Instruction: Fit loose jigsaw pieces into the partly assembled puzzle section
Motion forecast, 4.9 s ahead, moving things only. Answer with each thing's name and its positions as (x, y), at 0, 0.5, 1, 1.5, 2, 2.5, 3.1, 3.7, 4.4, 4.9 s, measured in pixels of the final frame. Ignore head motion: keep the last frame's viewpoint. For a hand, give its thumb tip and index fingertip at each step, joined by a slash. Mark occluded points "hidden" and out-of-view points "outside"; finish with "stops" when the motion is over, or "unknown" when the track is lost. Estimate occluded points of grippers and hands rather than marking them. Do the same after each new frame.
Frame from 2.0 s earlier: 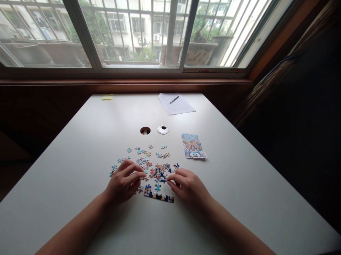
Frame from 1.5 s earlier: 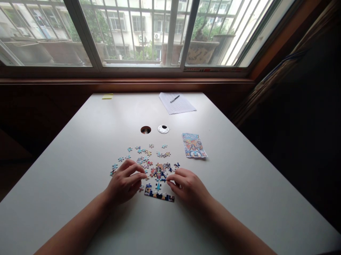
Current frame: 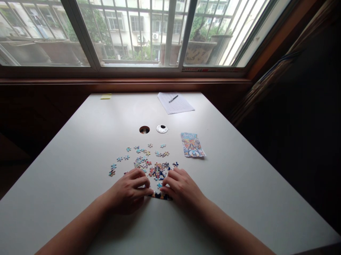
left hand: (142, 193)/(155, 194) (142, 194)/(155, 194) (143, 192)/(155, 190) (145, 191)/(156, 186) (146, 190)/(157, 184) (146, 189)/(157, 184) (147, 190)/(157, 184) (148, 188)/(158, 182) (147, 187)/(158, 179) (152, 184)/(160, 177)

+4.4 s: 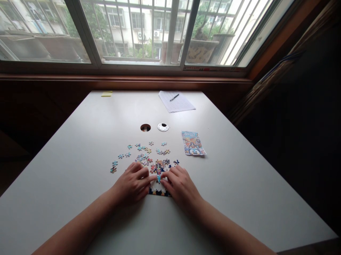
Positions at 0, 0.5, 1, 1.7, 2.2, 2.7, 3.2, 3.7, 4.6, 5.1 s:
left hand: (148, 184)/(159, 176) (153, 181)/(161, 174) (154, 181)/(161, 175) (152, 183)/(161, 176) (153, 184)/(161, 177) (153, 183)/(162, 176) (153, 183)/(160, 177) (146, 178)/(156, 174) (135, 168)/(141, 172) (136, 168)/(142, 171)
right hand: (163, 180)/(163, 179) (164, 180)/(163, 179) (164, 179)/(163, 178) (166, 178)/(162, 175) (166, 178)/(162, 175) (166, 178)/(162, 175) (169, 175)/(164, 172) (174, 169)/(169, 166) (178, 166)/(173, 164) (179, 165)/(174, 163)

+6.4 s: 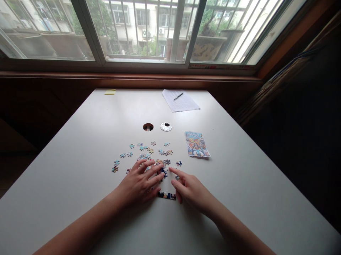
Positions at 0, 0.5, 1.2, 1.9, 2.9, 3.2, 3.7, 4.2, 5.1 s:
left hand: (159, 187)/(165, 175) (160, 188)/(165, 176) (160, 188)/(166, 176) (160, 188)/(166, 176) (159, 186)/(166, 175) (159, 186)/(165, 175) (159, 185)/(165, 176) (148, 177)/(156, 174) (138, 168)/(144, 169)
right hand: (173, 181)/(167, 168) (171, 181)/(167, 169) (173, 176)/(167, 170) (171, 184)/(164, 172) (172, 179)/(169, 174) (170, 178)/(166, 173) (174, 174)/(170, 173) (176, 177)/(171, 174) (177, 194)/(174, 192)

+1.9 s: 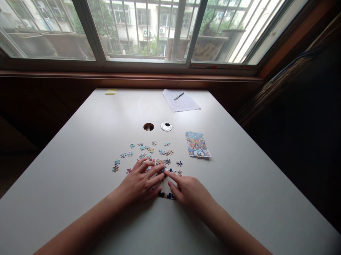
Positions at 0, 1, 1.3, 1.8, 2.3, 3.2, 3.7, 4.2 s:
left hand: (160, 188)/(166, 176) (160, 186)/(166, 175) (160, 186)/(166, 175) (159, 185)/(166, 176) (148, 177)/(156, 174) (138, 168)/(144, 169) (136, 164)/(141, 165) (129, 157)/(134, 160)
right hand: (171, 184)/(165, 172) (173, 179)/(169, 174) (171, 178)/(166, 173) (174, 174)/(171, 173) (176, 177)/(171, 174) (177, 194)/(175, 192) stops

